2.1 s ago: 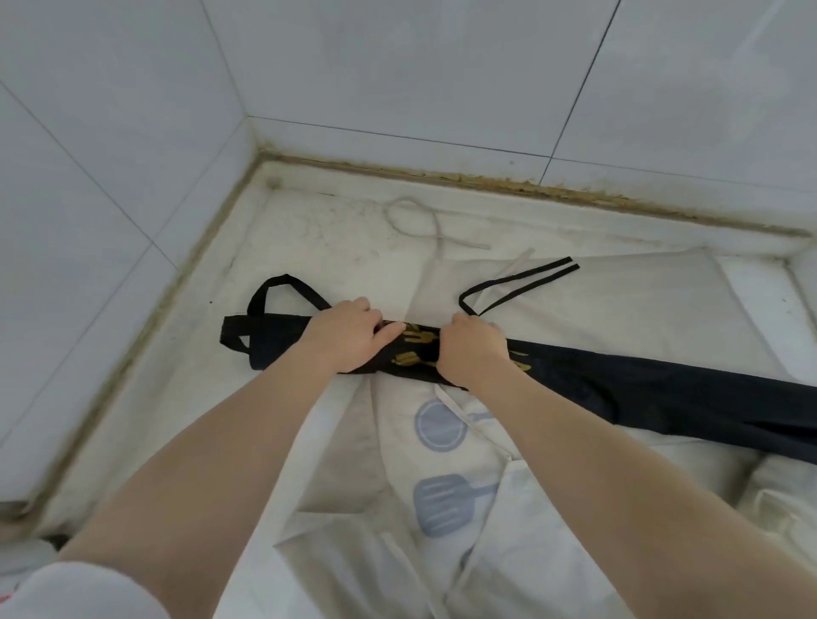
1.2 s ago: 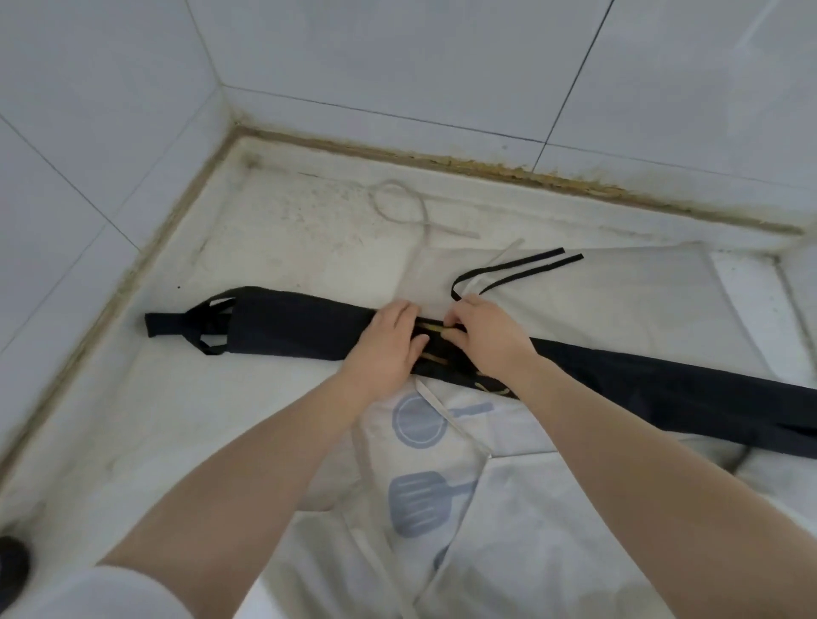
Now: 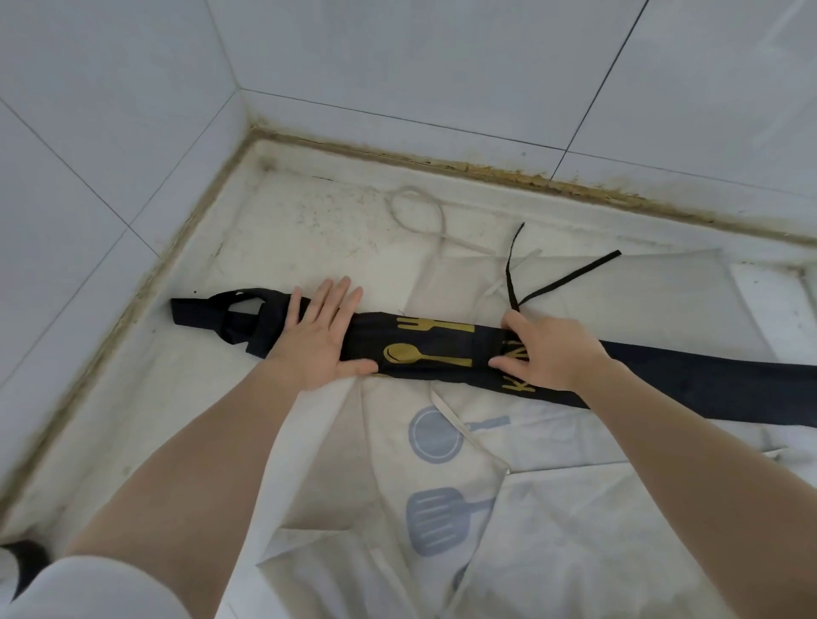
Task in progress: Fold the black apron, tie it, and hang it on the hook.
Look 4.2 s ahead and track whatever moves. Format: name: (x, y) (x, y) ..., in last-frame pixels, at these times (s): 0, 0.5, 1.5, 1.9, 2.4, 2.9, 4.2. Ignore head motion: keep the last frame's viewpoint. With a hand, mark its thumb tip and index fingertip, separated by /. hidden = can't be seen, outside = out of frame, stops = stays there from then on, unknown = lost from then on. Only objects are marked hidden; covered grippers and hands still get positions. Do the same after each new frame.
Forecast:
black apron with gold print: (495, 355) (505, 365) (506, 371) (507, 370) (524, 373) (545, 373) (519, 370)
left hand: (376, 360)/(354, 282) (466, 335)/(468, 295) (620, 403)/(602, 344) (606, 383)/(600, 350) (736, 400)/(713, 372) (740, 403)/(744, 360) (694, 412)/(679, 402)
right hand: (488, 353)/(506, 327) (490, 366)/(518, 307) (603, 363)/(608, 355) (746, 384)/(731, 380) (739, 370)/(740, 357) (792, 376)/outside (699, 373)/(683, 377)

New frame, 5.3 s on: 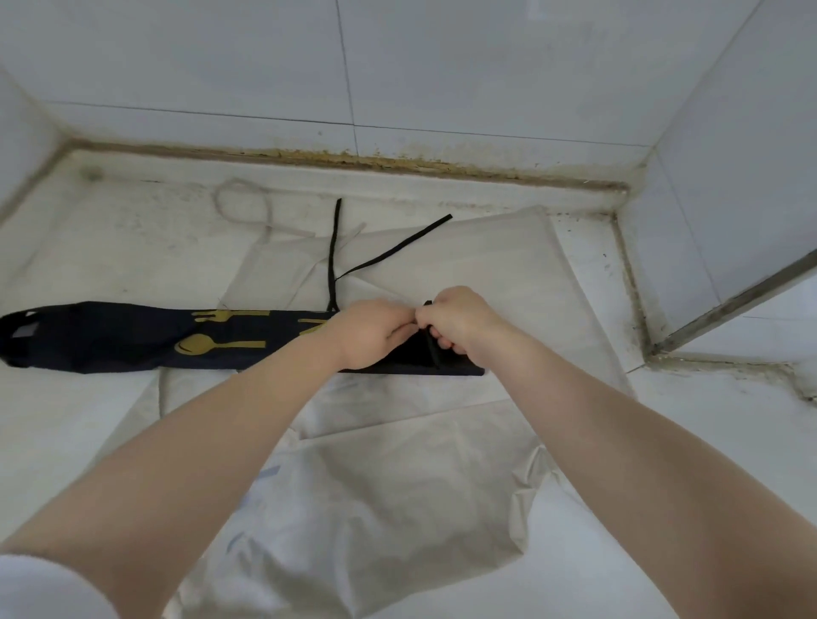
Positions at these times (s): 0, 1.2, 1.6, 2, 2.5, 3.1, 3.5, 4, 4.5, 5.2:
black apron with gold print: (274, 340) (255, 342) (200, 339) (187, 334) (192, 332) (205, 333) stops
left hand: (410, 325)/(412, 330) (389, 371)/(383, 354) (297, 325)/(293, 329) (275, 312)/(279, 352) (293, 350)/(279, 328) (345, 370)/(298, 341) (347, 381)/(298, 336) (347, 383)/(304, 331) (315, 381)/(316, 335) (304, 382)/(279, 382)
right hand: (423, 324)/(428, 323) (414, 319)/(416, 302) (363, 322)/(365, 334) (304, 330)/(319, 341) (320, 305)/(294, 307) (354, 299)/(354, 298) (352, 303)/(343, 307) (358, 262)/(354, 265) (322, 334)/(338, 321) (332, 340)/(327, 329)

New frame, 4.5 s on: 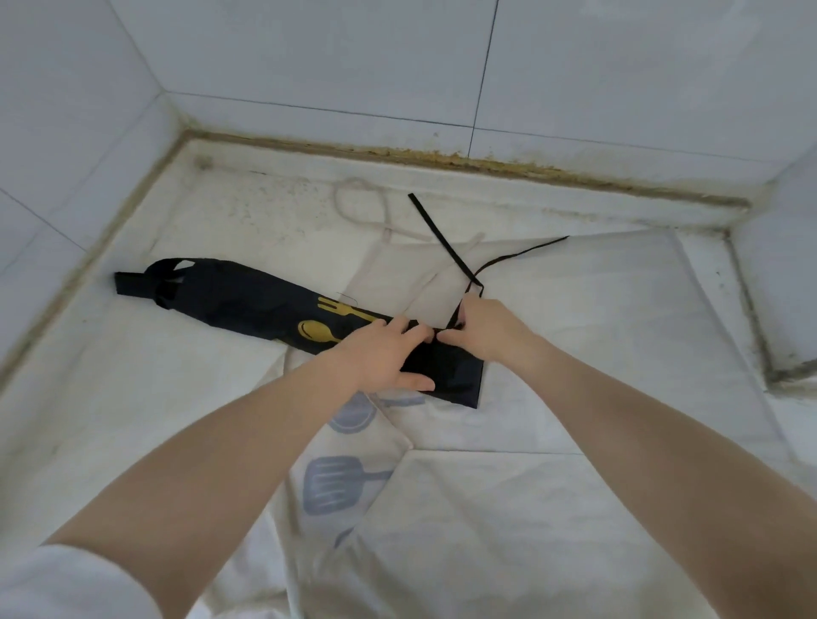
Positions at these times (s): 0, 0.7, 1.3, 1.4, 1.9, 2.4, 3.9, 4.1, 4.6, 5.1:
black apron with gold print: (329, 325) (333, 325) (316, 313) (315, 308) (296, 306) (303, 311) (361, 345) (376, 344) (377, 324) (470, 182)
left hand: (434, 382)/(428, 335) (422, 382)/(400, 380) (393, 365)/(402, 361) (383, 343)/(396, 344) (341, 330)/(307, 346) (335, 332)/(299, 290) (382, 381)/(374, 331) (398, 384)/(379, 321) (359, 339)/(373, 285) (407, 244)/(494, 189)
right hand: (438, 336)/(450, 324) (448, 343)/(444, 332) (411, 344)/(405, 343) (396, 330)/(408, 336) (352, 334)/(360, 293) (356, 350)/(339, 313) (429, 319)/(427, 314) (468, 304)/(473, 318) (574, 304)/(587, 316) (469, 179)/(475, 175)

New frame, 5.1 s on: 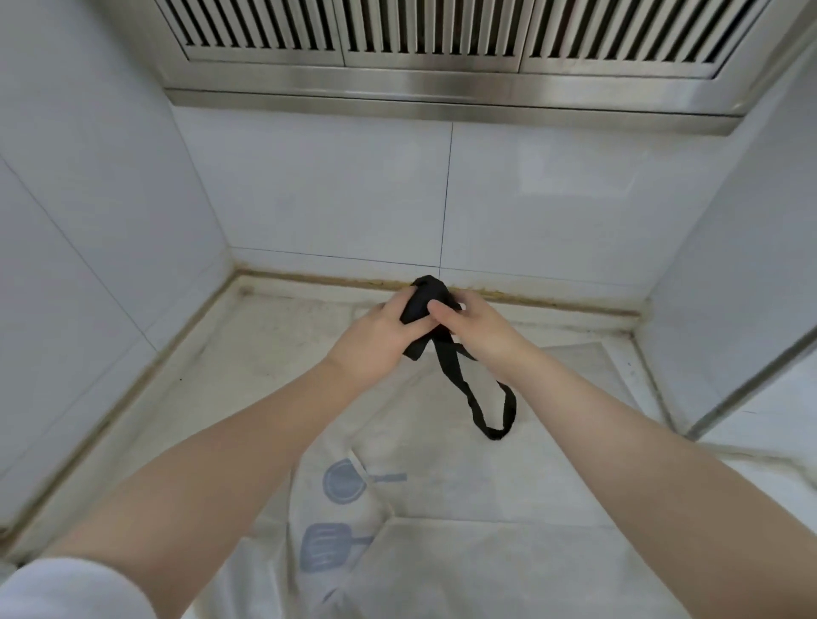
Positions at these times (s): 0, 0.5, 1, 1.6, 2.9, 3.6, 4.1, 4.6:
black apron with gold print: (428, 304) (430, 303) (434, 303) (483, 299) (549, 331) (552, 296) (554, 299) (539, 305)
left hand: (392, 339)/(441, 307) (403, 313)/(427, 263) (404, 300)/(419, 264) (496, 276)/(478, 274) (539, 351)/(542, 311) (553, 318)/(536, 240) (541, 281)/(543, 293) (523, 275)/(532, 300)
right hand: (425, 303)/(432, 300) (440, 287)/(470, 319) (455, 305)/(461, 310) (475, 323)/(463, 308) (588, 319)/(603, 329) (561, 337)/(559, 322) (594, 282)/(594, 288) (547, 312)/(539, 296)

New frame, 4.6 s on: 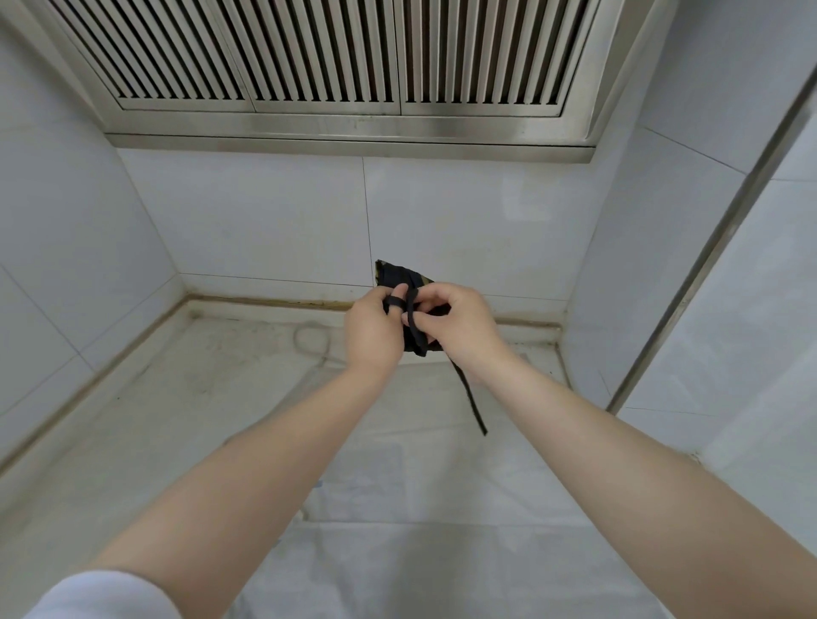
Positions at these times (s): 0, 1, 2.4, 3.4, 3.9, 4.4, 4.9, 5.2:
black apron with gold print: (408, 309) (396, 301) (440, 329) (417, 356) (424, 366) (432, 375) (428, 369) (417, 390)
left hand: (396, 283)/(406, 306) (377, 295)/(385, 294) (439, 319)/(443, 321) (411, 301)/(419, 331) (422, 314)/(419, 334) (456, 336)/(436, 341) (414, 333)/(425, 344) (423, 341)/(423, 365)
right hand: (412, 314)/(403, 301) (452, 316)/(457, 337) (475, 318)/(482, 318) (464, 355)/(476, 355) (442, 329)/(442, 336) (419, 319)/(414, 316) (443, 350)/(406, 334) (430, 342)/(423, 349)

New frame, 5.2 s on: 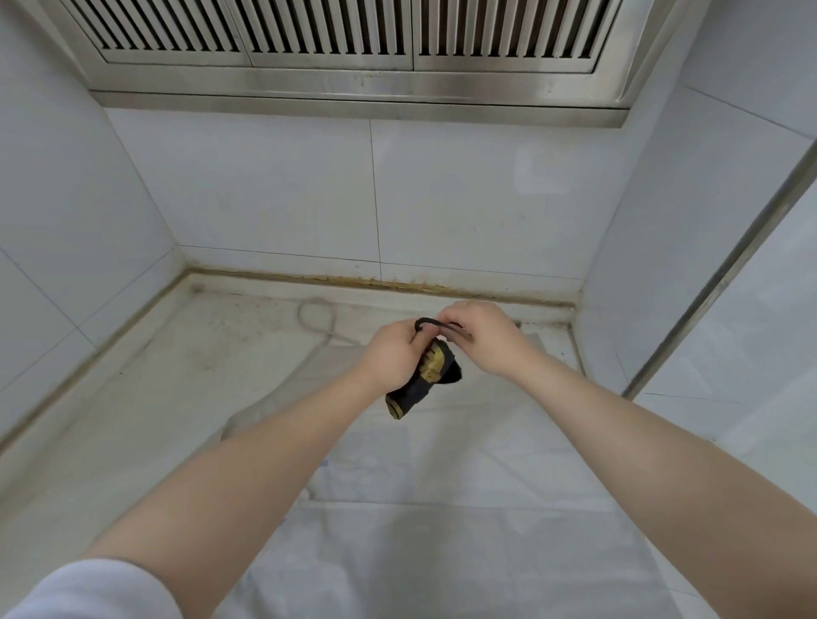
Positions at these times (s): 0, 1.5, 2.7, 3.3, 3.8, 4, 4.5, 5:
black apron with gold print: (426, 373) (399, 437) (401, 435) (407, 430) (411, 434) (416, 437) (420, 438) (422, 442)
left hand: (434, 321)/(433, 347) (406, 434)/(408, 427) (408, 429)/(416, 430) (420, 416)/(422, 433) (422, 407)/(414, 435) (415, 409)/(405, 433) (443, 391)/(446, 408) (446, 380)/(444, 369)
right hand: (441, 323)/(433, 330) (413, 435)/(412, 438) (419, 438)/(414, 438) (424, 408)/(417, 419) (452, 396)/(443, 398) (467, 411)/(459, 408) (439, 409)/(435, 424) (428, 411)/(423, 425)

